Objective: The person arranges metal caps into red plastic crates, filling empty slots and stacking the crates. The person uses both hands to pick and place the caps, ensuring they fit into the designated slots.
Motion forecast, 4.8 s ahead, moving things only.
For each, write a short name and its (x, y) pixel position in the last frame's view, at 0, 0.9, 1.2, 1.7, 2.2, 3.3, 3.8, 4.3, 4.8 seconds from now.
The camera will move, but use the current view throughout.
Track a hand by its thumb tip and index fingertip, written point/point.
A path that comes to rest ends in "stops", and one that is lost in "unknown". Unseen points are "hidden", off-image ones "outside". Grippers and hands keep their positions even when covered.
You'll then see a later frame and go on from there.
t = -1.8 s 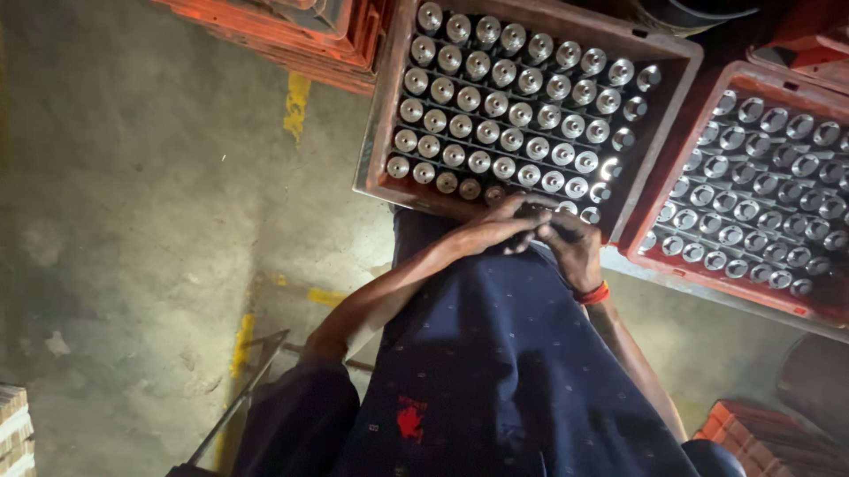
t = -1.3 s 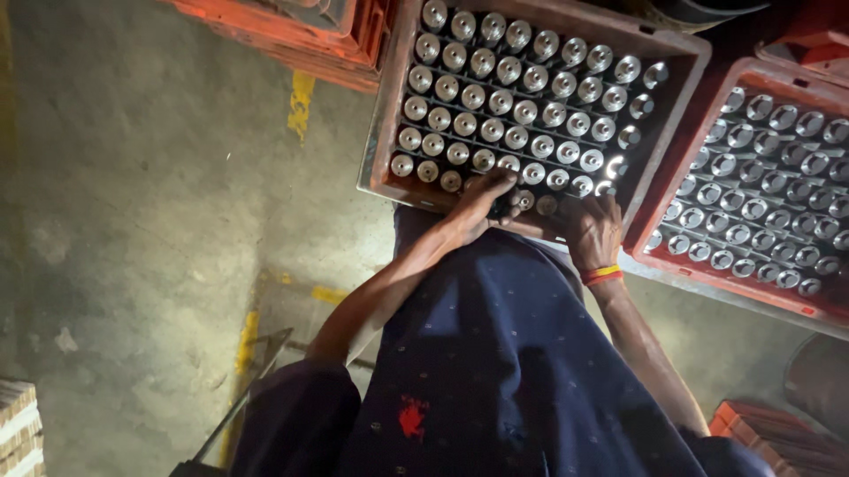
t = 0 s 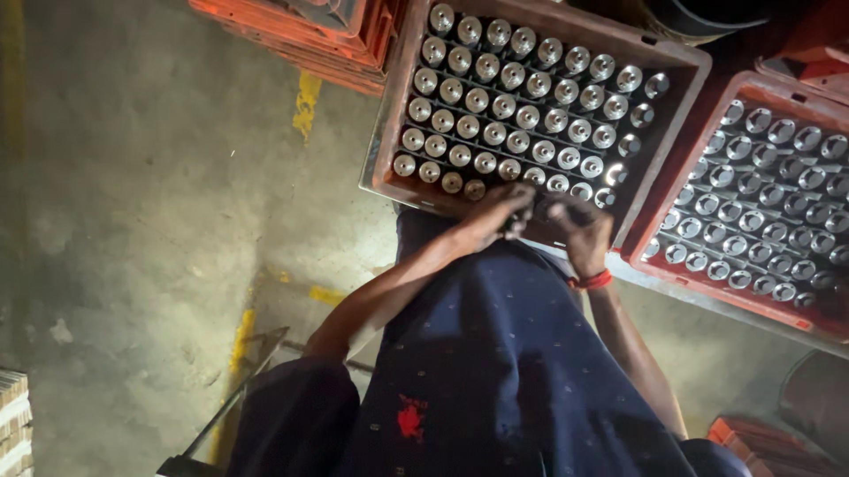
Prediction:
handful of small black caps: (515, 220) (514, 224) (491, 199) (500, 196) (486, 189) (478, 181) (486, 181) (486, 192) (472, 184)
left hand: (532, 193)/(545, 195) (532, 201)/(545, 196) (496, 172)/(512, 179) (514, 176)/(529, 164) (484, 165)/(499, 168) (482, 156)/(493, 167) (485, 154)/(501, 165) (490, 166)/(503, 172) (470, 157)/(479, 165)
right hand: (563, 200)/(567, 187) (552, 204)/(544, 199) (600, 148)/(603, 142) (571, 167)/(586, 152) (624, 119)/(623, 107) (637, 91)/(647, 77) (617, 85)/(621, 69) (567, 139)/(565, 130) (617, 54)/(614, 42)

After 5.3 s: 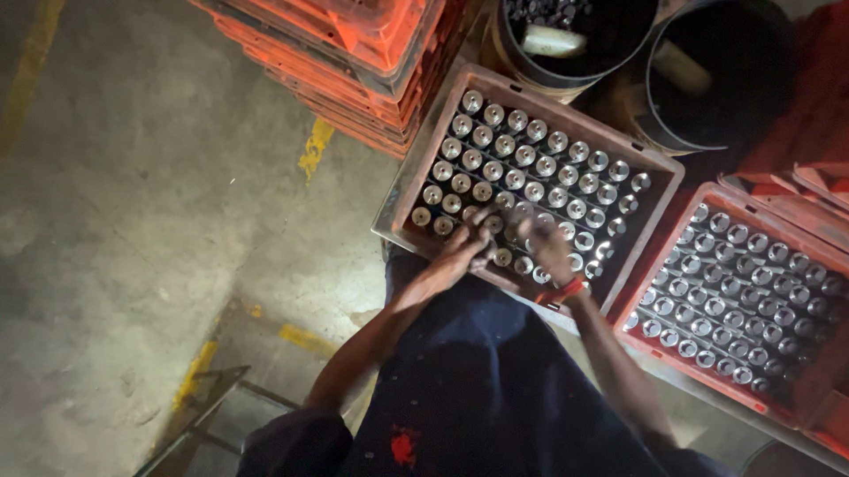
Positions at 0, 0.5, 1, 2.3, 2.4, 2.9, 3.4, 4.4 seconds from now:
handful of small black caps: hidden hidden hidden (641, 179) (567, 216) (499, 249) (470, 243) (472, 236)
left hand: (486, 234)/(495, 211) (470, 230)/(481, 232) (454, 229)/(465, 229) (490, 213)/(502, 218) (500, 209)/(519, 218) (513, 214)/(536, 223) (476, 218)/(489, 221) (476, 212)/(485, 219)
right hand: (528, 217)/(528, 208) (568, 156)/(567, 149) (666, 101)/(665, 118) (685, 148)/(677, 144) (595, 182)/(579, 196) (513, 220)/(518, 217) (580, 196)/(579, 184) (556, 187)/(554, 179)

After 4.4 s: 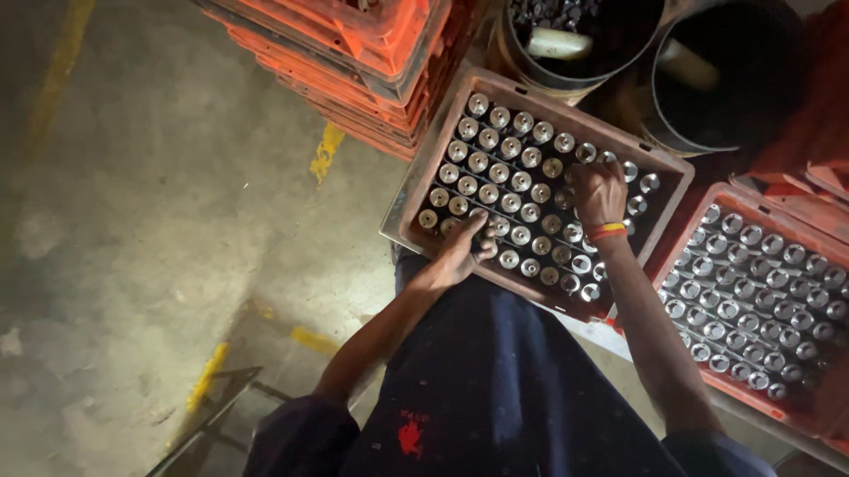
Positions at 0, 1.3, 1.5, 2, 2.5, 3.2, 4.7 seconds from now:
handful of small black caps: (480, 238) (506, 254) (502, 265) (487, 252) (482, 264) (510, 263) (484, 265)
left hand: (484, 214)/(493, 221) (507, 234)/(517, 224) (511, 243)/(518, 250) (498, 228)/(505, 231) (484, 244)/(502, 251) (520, 249)/(524, 250) (496, 241)/(512, 243)
right hand: (565, 189)/(562, 180) (540, 235)/(542, 222) (552, 237)/(555, 226) (565, 231)/(575, 221) (550, 246)/(556, 237) (538, 250)/(541, 236) (544, 272)/(539, 249)

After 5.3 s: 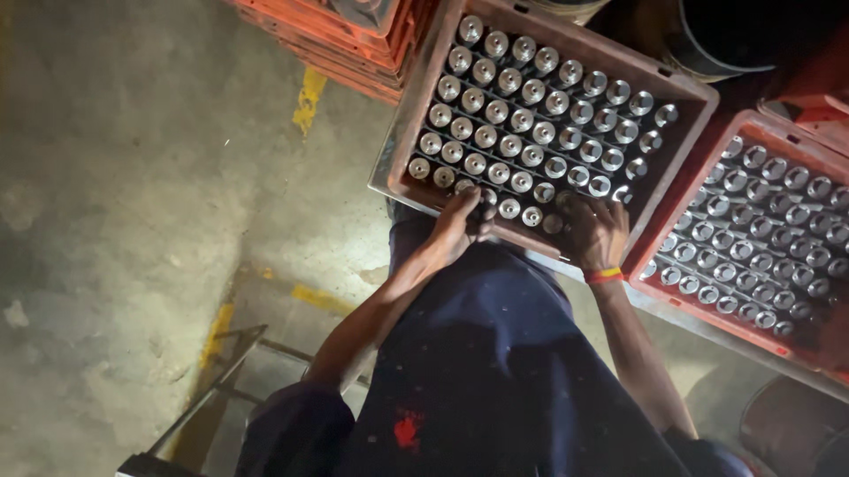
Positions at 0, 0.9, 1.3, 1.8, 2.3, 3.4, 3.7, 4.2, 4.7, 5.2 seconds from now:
handful of small black caps: (476, 217) (487, 220) (504, 221) hidden hidden hidden hidden hidden hidden hidden
left hand: (477, 191)/(488, 202) (491, 198)/(498, 201) (520, 210)/(528, 205) (478, 178)/(517, 181) (502, 179)/(533, 193) (409, 176)/(443, 174) (392, 244)/(418, 232) (406, 273)/(430, 260) (409, 286)/(429, 272) (443, 235)/(450, 224)
right hand: (571, 213)/(566, 201) (528, 231)/(528, 217) (528, 232)/(542, 201) (556, 237)/(548, 227) (534, 233)/(540, 206) (647, 73)/(646, 74) (617, 6)/outside (608, 17)/(593, 1) (613, 11)/outside outside

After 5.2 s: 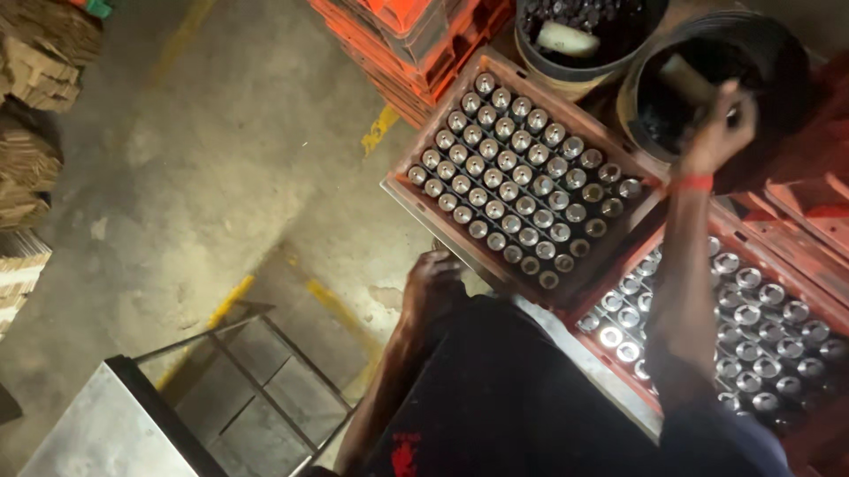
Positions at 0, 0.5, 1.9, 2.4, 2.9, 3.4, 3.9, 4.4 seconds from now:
handful of small black caps: (728, 117) (465, 239) (468, 207) (443, 201) (438, 201) (460, 218) (429, 198) (462, 213)
left hand: (438, 258)/(449, 254) (475, 215)/(504, 223) (462, 179)/(499, 175) (431, 177)/(468, 168) (425, 179)/(462, 167) (455, 189)/(490, 183) (413, 175)/(452, 164) (455, 183)/(482, 181)
right hand: (713, 99)/(705, 106) (448, 220)/(456, 216) (493, 234)/(502, 219) (499, 227)/(503, 221) (476, 233)/(484, 214) (493, 210)/(503, 206) (482, 226)/(478, 210) (481, 211)/(493, 193)

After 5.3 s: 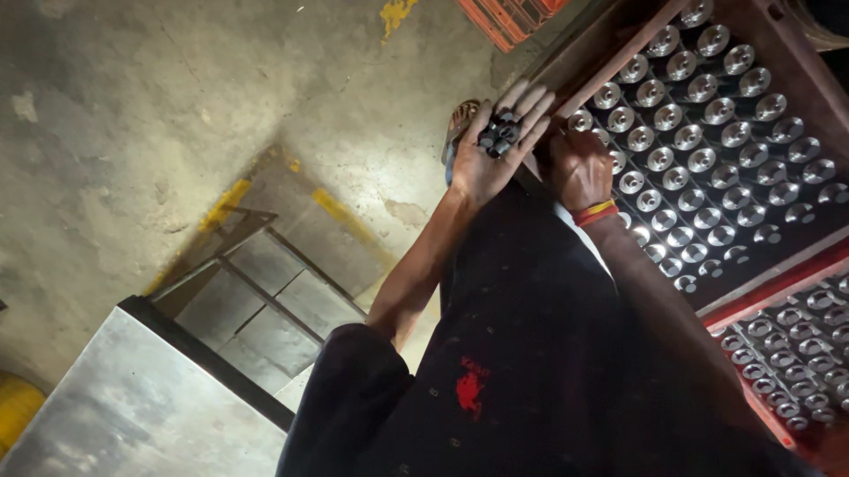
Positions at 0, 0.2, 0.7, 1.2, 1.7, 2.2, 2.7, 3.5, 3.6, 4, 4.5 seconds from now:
handful of small black caps: (499, 134) (508, 134) (561, 164) (530, 156) (512, 138) (515, 144) (520, 143) (534, 136) (544, 138) (563, 181) (533, 155)
left hand: (483, 101)/(526, 81) (492, 103)/(537, 83) (561, 124)/(596, 124) (524, 125)/(568, 118) (501, 106)/(542, 88) (501, 115)/(549, 96) (505, 113)/(552, 95) (526, 103)/(577, 86) (537, 104)/(588, 89) (570, 146)/(609, 149) (534, 118)/(582, 110)
right hand: (555, 147)/(556, 133) (551, 160)/(566, 131) (580, 173)/(588, 163) (606, 155)/(606, 150) (600, 121)/(592, 107) (619, 161)/(617, 153) (611, 179)/(588, 163) (589, 149)/(596, 133) (598, 149)/(612, 135) (617, 189)/(627, 177) (600, 179)/(595, 156)

